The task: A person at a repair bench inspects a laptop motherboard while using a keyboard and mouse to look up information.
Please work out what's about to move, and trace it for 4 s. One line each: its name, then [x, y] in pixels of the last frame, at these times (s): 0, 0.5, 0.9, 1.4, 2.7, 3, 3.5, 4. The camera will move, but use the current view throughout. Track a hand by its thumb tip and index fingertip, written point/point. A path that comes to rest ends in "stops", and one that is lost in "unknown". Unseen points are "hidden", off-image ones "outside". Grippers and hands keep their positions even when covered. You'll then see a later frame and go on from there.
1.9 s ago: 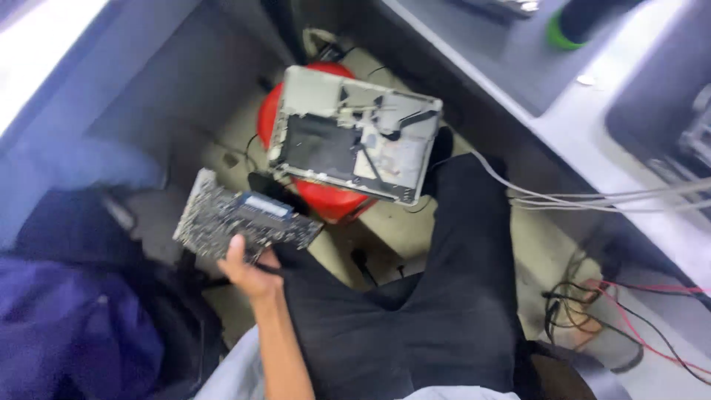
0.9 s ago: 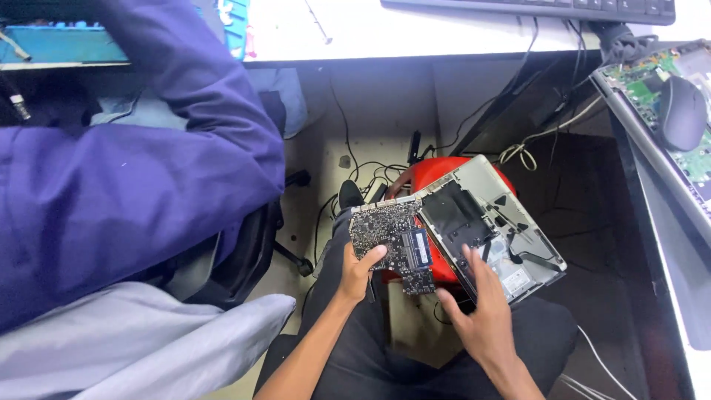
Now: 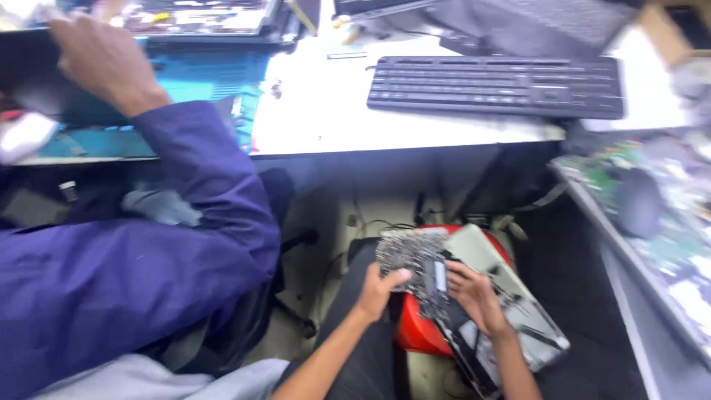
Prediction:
black laptop motherboard: [413, 264] [396, 254] [395, 248] [396, 254] [386, 315] [383, 322] [390, 366] [385, 282]
left hand: [409, 273]/[410, 262] [392, 264]/[393, 251] [388, 263]/[377, 249] [380, 274]/[365, 278] [314, 307]/[362, 288] [322, 305]/[365, 289] [357, 306]/[397, 340] [351, 303]/[361, 276]
right hand: [482, 276]/[443, 265] [504, 290]/[465, 265] [505, 296]/[469, 274] [482, 296]/[463, 289] [448, 320]/[414, 299] [445, 318]/[414, 304] [429, 349]/[409, 355] [410, 313]/[412, 316]

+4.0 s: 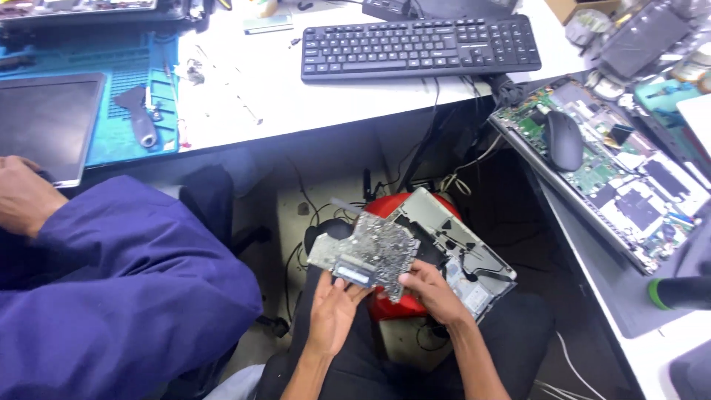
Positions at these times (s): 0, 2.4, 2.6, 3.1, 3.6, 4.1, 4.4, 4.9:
black laptop motherboard: [369, 251] [370, 326] [359, 323] [370, 345] [370, 367] [380, 367] [384, 373] [383, 367]
black full-size keyboard: [420, 49] [432, 335] stops
left hand: [342, 279]/[344, 251] [328, 316]/[334, 297] [318, 321]/[320, 300] [324, 337]/[331, 313] [329, 350]/[338, 328] [341, 345]/[357, 334] [347, 345]/[360, 338] [348, 351]/[359, 337]
right hand: [397, 276]/[399, 278] [454, 384]/[457, 366] [447, 386]/[423, 375] [406, 370]/[402, 367] [409, 391]/[414, 374] [420, 396]/[418, 376] outside/[437, 387] [425, 389]/[419, 372]

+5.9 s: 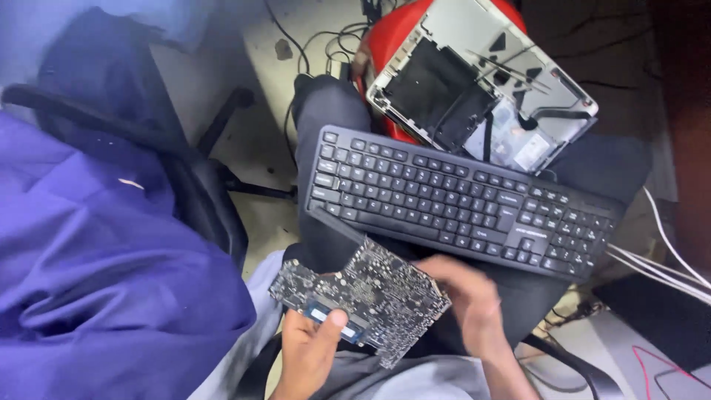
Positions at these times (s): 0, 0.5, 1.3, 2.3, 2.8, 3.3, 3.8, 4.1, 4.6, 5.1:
left hand: [341, 312]/[335, 281] [336, 310]/[332, 318] [328, 319]/[324, 284] [344, 313]/[348, 297] [339, 316]/[345, 290] [345, 319]/[354, 291] [344, 315]/[349, 288] [355, 316]/[358, 288] stops
right hand: [479, 301]/[423, 267] [452, 211]/[449, 191] [368, 191]/[362, 159] [437, 248]/[438, 238] [430, 272]/[437, 254] [458, 276]/[455, 270] [403, 308]/[375, 261] [388, 269]/[373, 243] [396, 262]/[380, 242] [395, 257]/[378, 238]

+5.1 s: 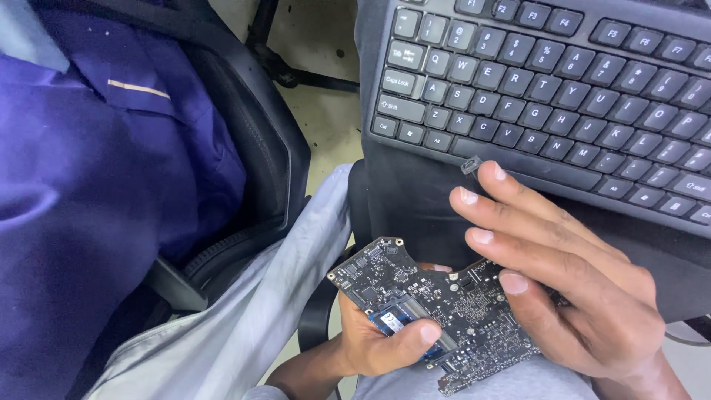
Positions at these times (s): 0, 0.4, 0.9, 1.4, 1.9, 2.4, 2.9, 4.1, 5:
black laptop motherboard: [455, 311] [454, 309] [441, 304] [443, 287] [442, 282] [459, 291] [460, 293] [456, 290] [428, 286]
left hand: [434, 326]/[437, 273] [432, 324]/[434, 272] [427, 318]/[423, 268] [420, 302]/[413, 264] [416, 292]/[406, 266] [425, 296]/[432, 263] [424, 297]/[432, 265] [424, 299]/[431, 262] [401, 296]/[411, 264]
right hand: [509, 274]/[480, 232] [512, 271]/[479, 227] [574, 269]/[534, 214] outside outside outside [678, 200]/[689, 163] [635, 185]/[646, 152] [505, 96]/[486, 58]

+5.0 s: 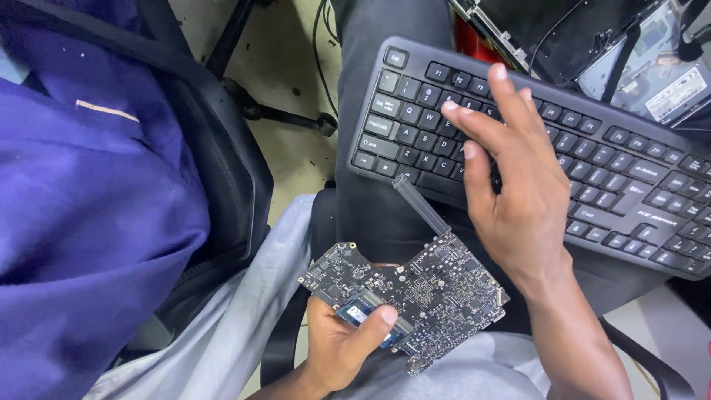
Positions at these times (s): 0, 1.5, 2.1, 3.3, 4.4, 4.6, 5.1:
black laptop motherboard: [413, 298] [413, 296] [425, 302] [430, 305] [430, 310] [432, 310] [421, 310]
left hand: [391, 308]/[396, 279] [388, 302]/[381, 305] [395, 305]/[395, 302] [401, 310]/[407, 282] [391, 305]/[398, 281] [392, 305]/[400, 283] [389, 308]/[391, 277]
right hand: [477, 140]/[464, 112] [526, 138]/[507, 122] [560, 213]/[551, 205] [543, 232]/[535, 229] [545, 227]/[537, 224] [548, 227]/[539, 225] [637, 224]/[627, 198]

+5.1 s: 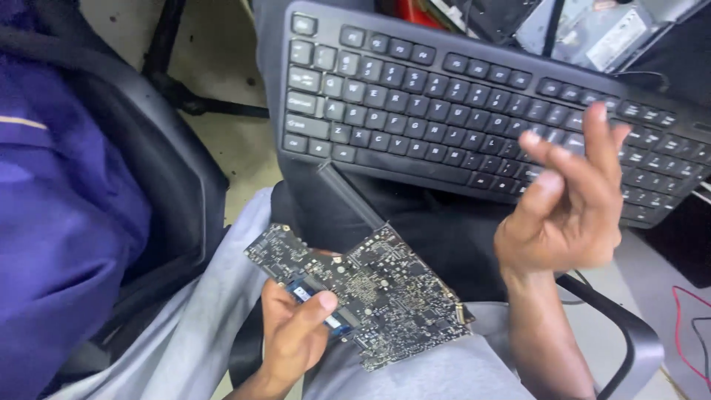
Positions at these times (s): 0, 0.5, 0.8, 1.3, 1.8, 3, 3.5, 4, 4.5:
black laptop motherboard: [367, 291] [366, 283] [366, 282] [371, 282] [368, 278] stops
left hand: [331, 293]/[334, 261] [334, 286]/[338, 262] [333, 285]/[339, 263] [337, 285]/[337, 265] [340, 288]/[343, 266] stops
right hand: [560, 174]/[550, 149] [535, 144]/[524, 121] [626, 138]/[621, 120] [561, 139]/[551, 127] [516, 178]/[513, 168] [513, 180]/[510, 170] [511, 179]/[509, 168] [511, 177]/[507, 164] [496, 157]/[489, 141]

